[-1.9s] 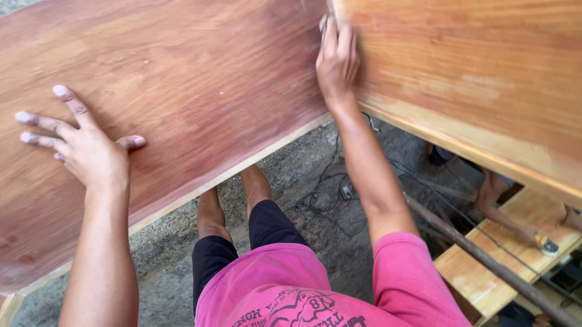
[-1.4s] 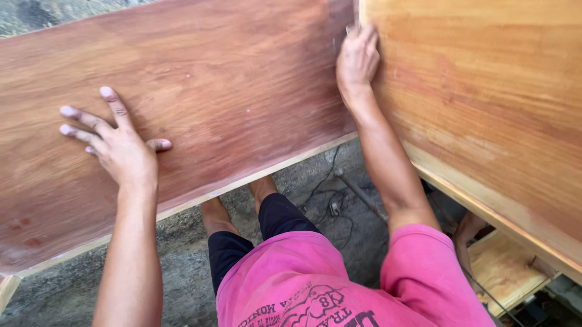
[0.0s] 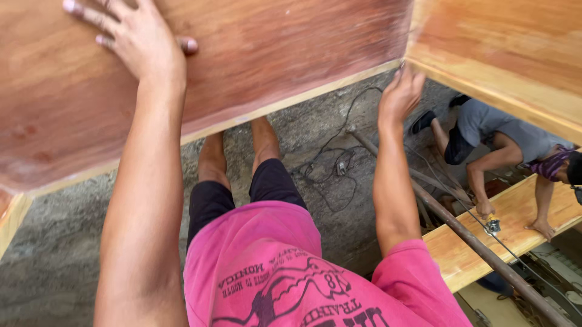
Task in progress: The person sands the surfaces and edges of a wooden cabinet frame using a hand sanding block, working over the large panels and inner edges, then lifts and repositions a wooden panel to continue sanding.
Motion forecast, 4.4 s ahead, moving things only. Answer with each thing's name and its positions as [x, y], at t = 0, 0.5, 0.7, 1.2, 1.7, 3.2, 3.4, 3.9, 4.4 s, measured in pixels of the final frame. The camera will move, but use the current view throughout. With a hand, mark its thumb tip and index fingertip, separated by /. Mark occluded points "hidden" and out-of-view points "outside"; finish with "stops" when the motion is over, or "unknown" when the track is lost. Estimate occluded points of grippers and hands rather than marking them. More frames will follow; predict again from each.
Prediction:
reddish-brown sandpaper piece: [406, 66] [223, 178] [272, 196] [299, 232] [279, 242] [390, 93] [372, 74] [258, 172] [211, 230]
right hand: [397, 72]/[401, 61] [225, 184]/[218, 171] [266, 199]/[262, 176] [293, 244]/[283, 217] [279, 253]/[263, 218] [377, 82]/[383, 69] [354, 61]/[365, 50] [268, 167]/[258, 163] [224, 228]/[212, 217]

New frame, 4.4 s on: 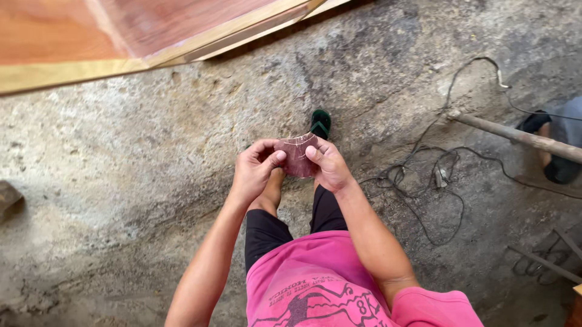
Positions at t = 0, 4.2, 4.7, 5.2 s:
reddish-brown sandpaper piece: [297, 154] [288, 14] [206, 24] [178, 52]
right hand: [313, 147]/[300, 138] [288, 14]/[283, 13] [202, 39]/[195, 28] [179, 55]/[170, 42]

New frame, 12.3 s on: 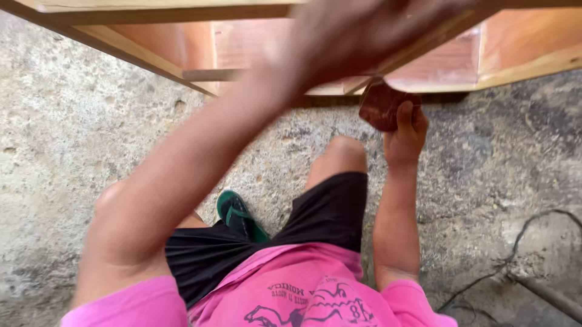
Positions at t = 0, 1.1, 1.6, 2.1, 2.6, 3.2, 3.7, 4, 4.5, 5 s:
reddish-brown sandpaper piece: [384, 105] [371, 75] [349, 94] [348, 104] [334, 122] [350, 72] [245, 83] [282, 82] [397, 93] [354, 95]
right hand: [406, 111]/[398, 104] [405, 123]/[404, 121] [398, 124]/[394, 122] [412, 131]/[405, 129] [355, 125]/[344, 112] [348, 86]/[345, 70] [265, 90]/[261, 77] [270, 95]/[266, 87] [376, 102]/[397, 80] [357, 90]/[363, 86]

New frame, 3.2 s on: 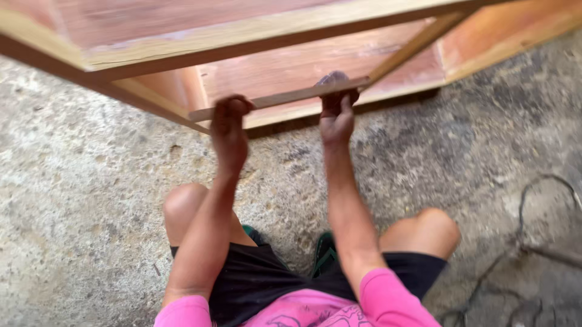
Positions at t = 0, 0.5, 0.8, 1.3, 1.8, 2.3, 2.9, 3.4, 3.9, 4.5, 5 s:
reddish-brown sandpaper piece: [336, 89] [243, 116] [279, 108] [394, 97] [342, 109] [360, 135] [277, 138] [251, 148] [260, 152] [288, 139] [311, 128]
left hand: [242, 105]/[247, 102] [296, 154]/[294, 146] [289, 176]/[286, 171] [263, 118]/[263, 108] [261, 111]/[264, 103] [272, 109]/[266, 96] [279, 114]/[273, 102] [280, 117]/[265, 105] [284, 115]/[267, 104] [284, 114]/[266, 104] [289, 111]/[274, 111]
right hand: [338, 101]/[332, 88] [264, 119]/[257, 108] [270, 122]/[264, 116] [378, 108]/[391, 85] [345, 103]/[349, 99] [362, 131]/[356, 132] [282, 137]/[275, 141] [265, 134]/[263, 132] [260, 143]/[259, 140] [222, 144]/[219, 143] [319, 124]/[315, 118]

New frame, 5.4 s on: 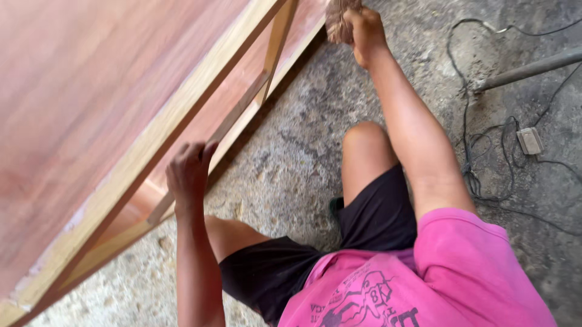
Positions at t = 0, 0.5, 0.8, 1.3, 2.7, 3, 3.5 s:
reddish-brown sandpaper piece: [341, 20] [375, 34] outside outside [333, 40] [337, 38] [344, 34]
left hand: [214, 144]/[203, 147] [290, 75]/[297, 24] [251, 62]/outside [205, 70]/[210, 11] [258, 81]/[255, 5] [257, 76]/[258, 5] outside
right hand: [350, 15]/[344, 15] [383, 22]/[372, 20] outside outside [325, 38]/[322, 32] [306, 30]/[303, 34] [343, 24]/[336, 29]

